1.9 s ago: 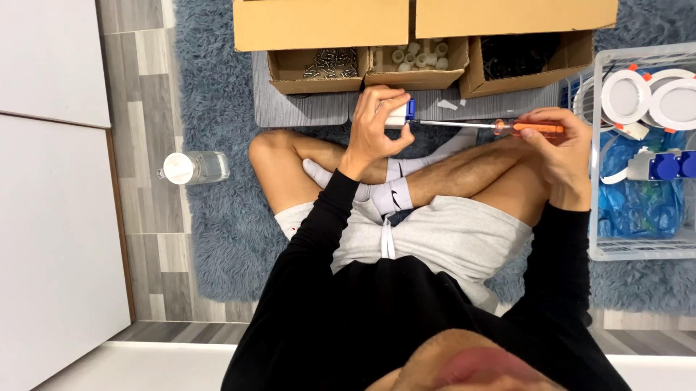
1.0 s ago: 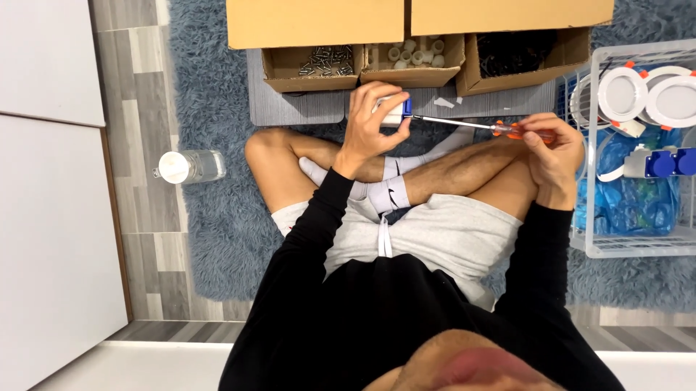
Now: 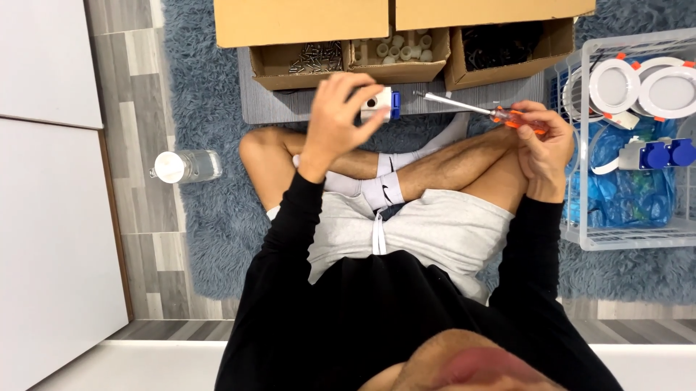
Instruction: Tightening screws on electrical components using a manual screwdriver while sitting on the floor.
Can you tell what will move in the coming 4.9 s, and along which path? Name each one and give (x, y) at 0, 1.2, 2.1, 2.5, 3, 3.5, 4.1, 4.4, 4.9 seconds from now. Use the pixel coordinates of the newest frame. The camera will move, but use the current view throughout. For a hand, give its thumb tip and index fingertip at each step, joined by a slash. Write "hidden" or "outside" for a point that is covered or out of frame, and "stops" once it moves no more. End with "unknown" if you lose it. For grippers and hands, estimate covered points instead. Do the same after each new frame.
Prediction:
orange-handled screwdriver: (498, 113) (486, 122) stops
left hand: (384, 104)/(379, 89) (399, 123)/(398, 107) (401, 114)/(397, 110) stops
right hand: (520, 130)/(526, 118) (519, 120)/(520, 115) (517, 119)/(514, 115) (521, 119)/(515, 116) (511, 121)/(511, 122) (516, 112)/(502, 115) (520, 111)/(504, 112) (509, 124)/(514, 113) (511, 121)/(511, 112)

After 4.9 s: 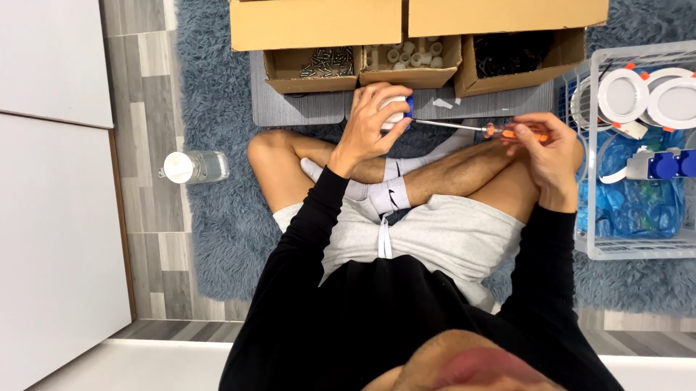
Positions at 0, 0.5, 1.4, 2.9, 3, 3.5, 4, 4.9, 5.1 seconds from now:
left hand: (409, 120)/(407, 114) (409, 121)/(407, 114) (409, 121)/(407, 114) (404, 124)/(405, 114) (404, 125)/(405, 114) (408, 120)/(418, 114) (324, 67)/(320, 62) (405, 124)/(404, 91) (401, 126)/(406, 101)
right hand: (518, 128)/(518, 119) (519, 126)/(516, 122) (512, 144)/(523, 126) (513, 140)/(511, 131) (512, 144)/(514, 134) (521, 143)/(524, 132) (527, 141)/(528, 131) (528, 135)/(528, 123) (527, 135)/(528, 123)

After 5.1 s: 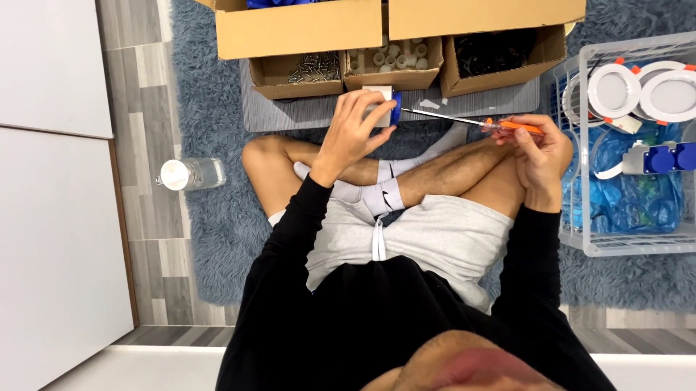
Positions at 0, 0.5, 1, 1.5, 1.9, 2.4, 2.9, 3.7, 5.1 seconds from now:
left hand: (391, 126)/(394, 101) (396, 122)/(394, 114) (397, 123)/(400, 115) stops
right hand: (518, 131)/(518, 119) (514, 133)/(513, 123) (515, 124)/(510, 118) (502, 139)/(509, 124) (509, 122)/(501, 117) (512, 122)/(500, 120) (503, 135)/(505, 122) (511, 119)/(502, 119) (506, 130)/(502, 126)

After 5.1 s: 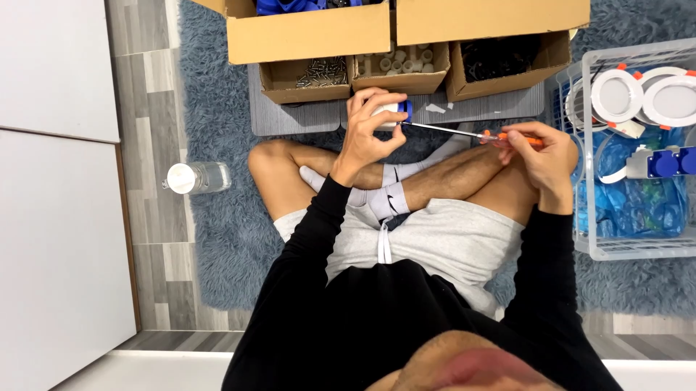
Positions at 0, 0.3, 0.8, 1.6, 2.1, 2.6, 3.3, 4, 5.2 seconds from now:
orange-handled screwdriver: (487, 137) (488, 134) (488, 136) (494, 134) (500, 134) (501, 131) (498, 123) (491, 129) (492, 127)
left hand: (399, 127)/(406, 121) (400, 127)/(407, 121) (401, 127)/(406, 121) (404, 125)/(407, 120) (406, 123)/(412, 121) (330, 67)/(329, 63) (400, 128)/(398, 96) (402, 133)/(404, 121) (407, 131)/(407, 125)
right hand: (510, 134)/(507, 130) (506, 147)/(513, 134) (512, 130)/(505, 129) (509, 148)/(518, 143) (513, 149)/(525, 144) (516, 147)/(529, 142) (525, 129)/(531, 119) (517, 130)/(523, 122) (522, 121)/(521, 120)

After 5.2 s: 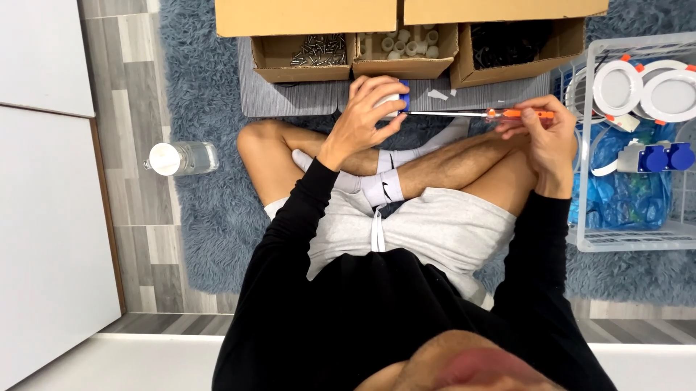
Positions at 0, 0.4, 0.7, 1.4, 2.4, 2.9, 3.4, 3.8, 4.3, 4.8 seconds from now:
orange-handled screwdriver: (492, 114) (491, 117) (490, 119) (486, 123) (489, 118) (490, 120) (496, 125) (502, 123) (457, 134) (396, 163)
left hand: (404, 115)/(405, 108) (404, 114)/(406, 107) (404, 114)/(409, 107) (402, 113)/(410, 107) (399, 115)/(406, 110) (401, 114)/(406, 112) (407, 112)/(406, 109) (408, 107)/(413, 101) (320, 48)/(319, 52) (390, 122)/(400, 89)
right hand: (523, 108)/(521, 107) (512, 119)/(516, 111) (509, 132)/(516, 120) (513, 124)/(508, 113) (502, 133)/(516, 114) (506, 129)/(516, 112) (519, 121)/(521, 119) (528, 120)/(529, 119) (470, 134)/(475, 127) (408, 177)/(400, 171)

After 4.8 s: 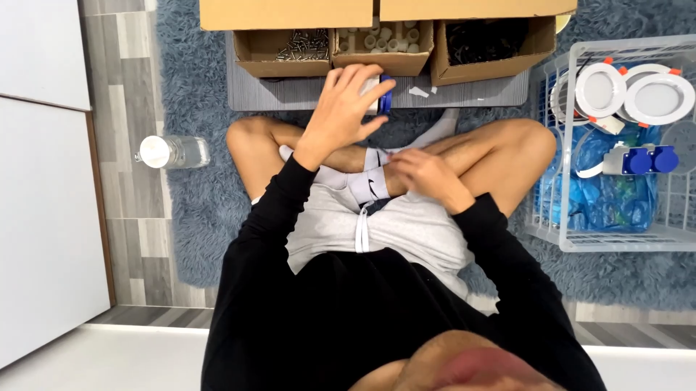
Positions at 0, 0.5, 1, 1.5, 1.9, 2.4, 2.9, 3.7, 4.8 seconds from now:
orange-handled screwdriver: (389, 159) (379, 178) (376, 178) (372, 166) (372, 166) (372, 166) (372, 166) hidden (407, 169)
white socket housing: (369, 96) (366, 99) (365, 100) (359, 85) stops
blue socket cover with black insert: (386, 96) (383, 103) (367, 98) (354, 108) (361, 152) (332, 151) (321, 163) (330, 148) (321, 149)
left hand: (382, 116)/(391, 83) (371, 118)/(389, 99) (366, 121)/(377, 97) (360, 129)/(367, 109) (368, 174)/(366, 157) (350, 167)/(335, 155) (339, 180)/(317, 163) (338, 160)/(328, 141) (324, 148)/(327, 137)
right hand: (401, 173)/(393, 166) (387, 201)/(372, 197) (393, 193)/(373, 190) (400, 161)/(388, 153) (378, 139)/(370, 131) (410, 122)/(402, 113) (529, 29)/(531, 3) (401, 170)/(400, 149) (404, 177)/(404, 157)

